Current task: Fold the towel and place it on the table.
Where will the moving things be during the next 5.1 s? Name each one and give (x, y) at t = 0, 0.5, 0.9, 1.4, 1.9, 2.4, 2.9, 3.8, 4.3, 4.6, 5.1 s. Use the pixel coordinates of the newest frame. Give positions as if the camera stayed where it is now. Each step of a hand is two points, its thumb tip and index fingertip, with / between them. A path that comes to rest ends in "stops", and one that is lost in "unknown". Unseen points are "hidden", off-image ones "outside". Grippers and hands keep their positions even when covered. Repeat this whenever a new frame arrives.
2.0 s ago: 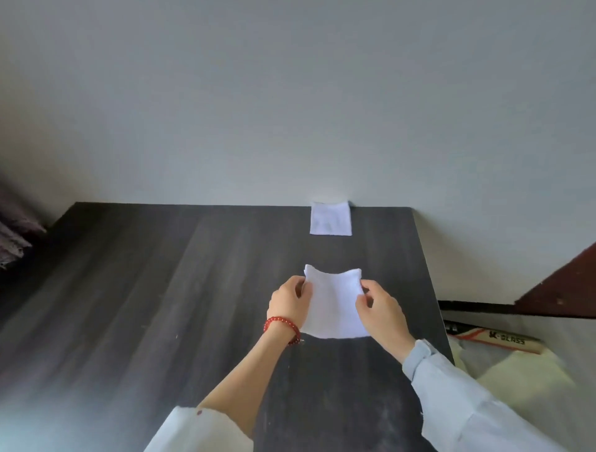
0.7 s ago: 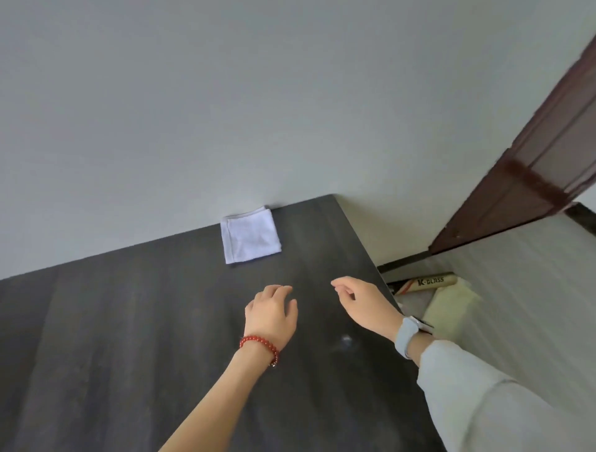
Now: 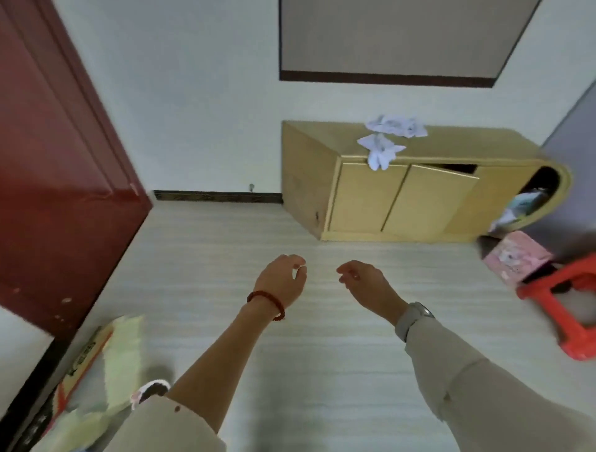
white towel: (395, 127) (395, 127) (395, 127) (395, 127) (395, 127) (436, 120) (478, 108) (488, 155) (482, 162) stops
left hand: (302, 266)/(304, 262) (440, 152)/(441, 155) (464, 128)/(464, 132) (439, 126)/(434, 125) (419, 132)/(418, 132) (450, 93)/(447, 97) (475, 80)/(473, 82) (475, 139)/(474, 138) (464, 139)/(463, 140) (462, 139)/(462, 142) (474, 137)/(472, 140)
right hand: (345, 273)/(335, 271) (467, 169)/(457, 171) (488, 139)/(479, 141) (469, 126)/(462, 128) (449, 126)/(442, 126) (462, 92)/(460, 94) (520, 74)/(516, 74) (518, 136)/(512, 139) (510, 142)/(505, 143) (508, 144)/(505, 146) (501, 138)/(497, 142)

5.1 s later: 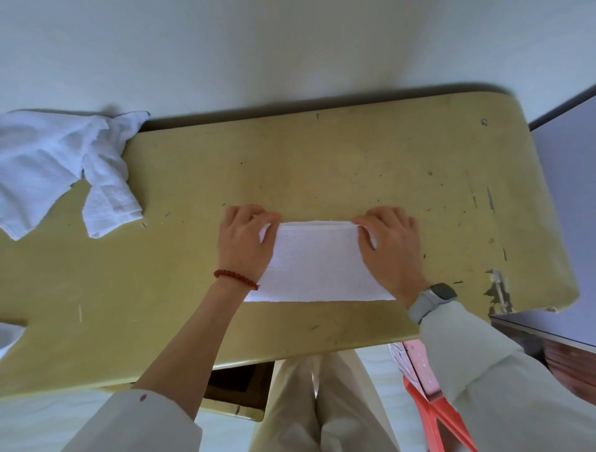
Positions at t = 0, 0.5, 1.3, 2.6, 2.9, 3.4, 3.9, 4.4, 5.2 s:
white towel: (319, 262) (318, 264) (318, 261) (320, 259) (289, 272) (287, 265) (287, 267) (296, 267) (283, 235)
left hand: (272, 220)/(276, 219) (292, 228)/(291, 224) (292, 212)/(298, 213) (270, 260)/(274, 244) (271, 230)/(260, 207) (273, 231)/(267, 206) (224, 232)/(223, 213) (222, 227)/(218, 188) (232, 209)/(235, 205)
right hand: (365, 225)/(357, 224) (339, 227)/(337, 221) (350, 216)/(340, 217) (359, 259)/(360, 241) (326, 293)/(326, 277) (344, 286)/(332, 266) (288, 212)/(280, 192) (267, 176)/(265, 176) (299, 196)/(291, 194)

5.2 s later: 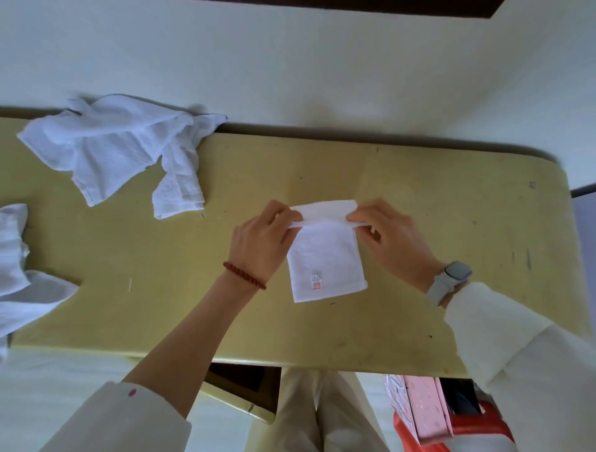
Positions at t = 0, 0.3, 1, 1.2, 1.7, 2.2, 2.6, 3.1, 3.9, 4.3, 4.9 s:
white towel: (326, 252) (323, 257) (323, 260) (324, 261) (319, 259) (321, 269) (337, 261) (345, 261) (269, 285) outside hidden
left hand: (296, 220)/(300, 218) (296, 283)/(305, 281) (297, 294)/(301, 297) (302, 297)/(299, 299) (302, 262)/(299, 241) (289, 270)/(288, 260) (329, 293)/(335, 280) (323, 282)/(325, 257) (220, 272)/(233, 273) outside unknown
right hand: (359, 221)/(350, 218) (362, 280)/(354, 275) (363, 289)/(355, 283) (363, 295)/(354, 285) (330, 256)/(329, 233) (345, 291)/(334, 281) (373, 252)/(355, 234) (368, 266)/(364, 274) (295, 248)/(288, 235) (10, 451)/(19, 438) unknown

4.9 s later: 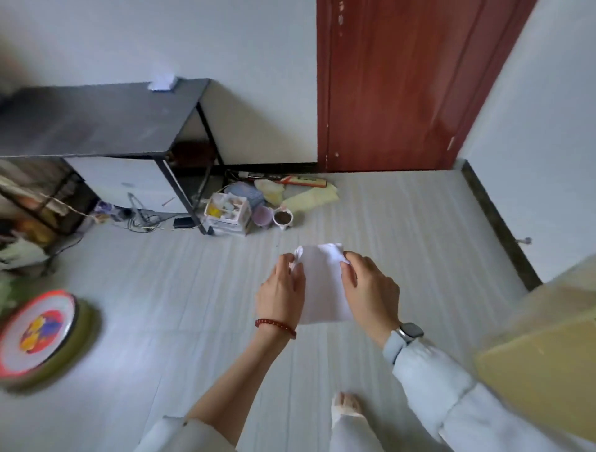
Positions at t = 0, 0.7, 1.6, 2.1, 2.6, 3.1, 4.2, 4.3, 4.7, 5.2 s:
white towel: (322, 283) (104, 163) (109, 86) (135, 74) (155, 80) (157, 81) hidden hidden hidden hidden
left hand: (294, 262)/(290, 255) (76, 154)/(77, 157) (97, 79)/(100, 79) (124, 67)/(128, 70) (144, 75)/(147, 76) (150, 82)/(153, 80) (204, 109)/(219, 109) (214, 127)/(231, 128) (300, 232)/(320, 242) outside
right hand: (344, 261)/(343, 260) (112, 141)/(114, 143) (120, 80)/(120, 81) (143, 68)/(146, 69) (163, 74)/(165, 74) (161, 84)/(165, 81) (205, 123)/(214, 124) (209, 148)/(221, 149) (274, 284)/(292, 284) outside

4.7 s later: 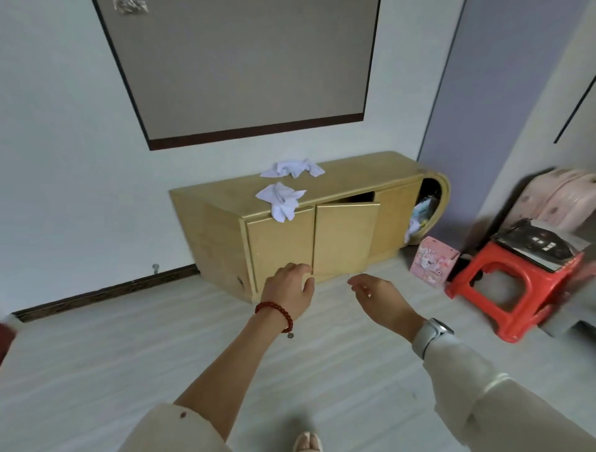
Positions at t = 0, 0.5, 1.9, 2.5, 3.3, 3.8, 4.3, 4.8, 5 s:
white towel: (314, 169) (314, 169) (317, 151) (356, 137) (352, 127) (354, 148) (362, 169) (358, 176) (358, 176)
left hand: (311, 276)/(310, 267) (331, 174)/(331, 174) (322, 152)/(323, 155) (345, 118)/(347, 118) (334, 112)/(336, 112) (341, 153)/(342, 154) (344, 170)/(343, 171) (334, 172)/(334, 173) (334, 172)/(334, 173)
right hand: (358, 286)/(347, 283) (360, 184)/(353, 186) (341, 153)/(337, 155) (352, 130)/(348, 131) (364, 116)/(361, 118) (375, 149)/(371, 149) (377, 161)/(376, 161) (368, 162)/(366, 164) (367, 163)/(365, 165)

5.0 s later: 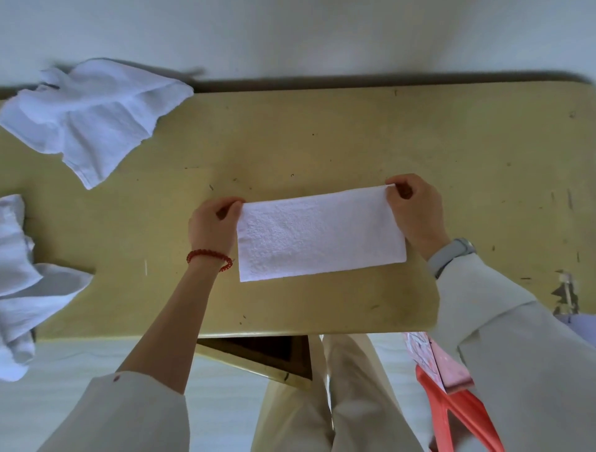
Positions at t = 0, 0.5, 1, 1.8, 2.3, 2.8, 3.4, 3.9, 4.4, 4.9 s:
white towel: (320, 233) (313, 232) (320, 233) (289, 229) (294, 232) (295, 235) (289, 235) (287, 179) (295, 204) (298, 209)
left hand: (234, 201)/(241, 196) (261, 214)/(257, 189) (291, 244)/(282, 215) (257, 189)/(261, 175) (230, 173)/(229, 164) (229, 170)/(235, 155) (233, 171)/(237, 140) (237, 127)/(236, 126) (268, 240)/(276, 241) (272, 245)/(274, 251)
right hand: (392, 185)/(385, 181) (360, 214)/(354, 194) (358, 220)/(358, 195) (326, 227)/(317, 225) (287, 140)/(287, 138) (298, 146)/(296, 147) (289, 148)/(288, 148) (305, 101)/(300, 99) (338, 222)/(330, 222) (342, 235)/(336, 234)

